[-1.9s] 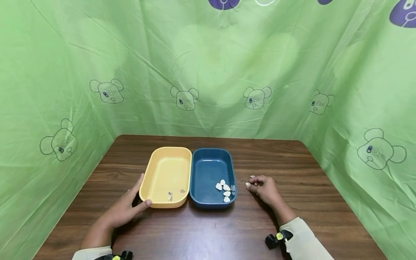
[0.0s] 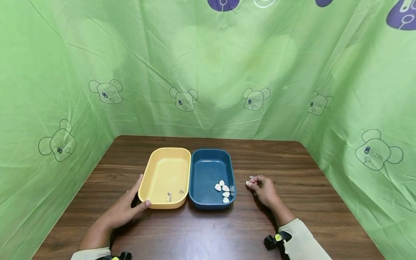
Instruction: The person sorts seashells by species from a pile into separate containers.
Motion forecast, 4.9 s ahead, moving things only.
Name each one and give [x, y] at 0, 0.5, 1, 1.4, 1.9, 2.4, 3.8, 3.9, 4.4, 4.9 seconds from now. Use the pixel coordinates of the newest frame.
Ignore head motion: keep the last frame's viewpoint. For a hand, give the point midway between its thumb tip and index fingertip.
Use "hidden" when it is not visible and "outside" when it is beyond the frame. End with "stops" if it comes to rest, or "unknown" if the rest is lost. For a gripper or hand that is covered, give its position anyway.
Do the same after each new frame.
small cream seashell: [248, 183] [248, 178] [246, 170] [238, 166] [227, 165] [212, 168] [183, 175] [181, 175] [180, 175] [177, 199]
right hand: [249, 186] [250, 180] [248, 173] [239, 168] [227, 167] [212, 171] [183, 177] [182, 177] [181, 176] [191, 170]

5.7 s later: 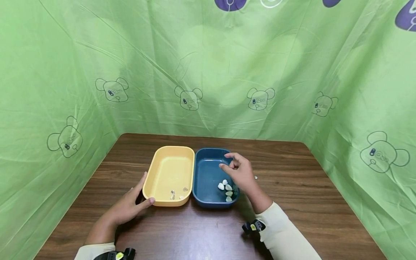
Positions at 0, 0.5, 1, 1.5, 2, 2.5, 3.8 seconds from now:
right hand: [221, 162] [238, 165] [251, 168] [256, 169] [256, 172] [256, 176] [255, 179]

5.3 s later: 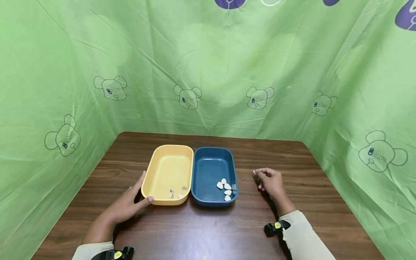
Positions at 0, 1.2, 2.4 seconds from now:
small grey-white seashell: [254, 172] [240, 154] [185, 162]
right hand: [256, 173] [241, 155] [183, 163]

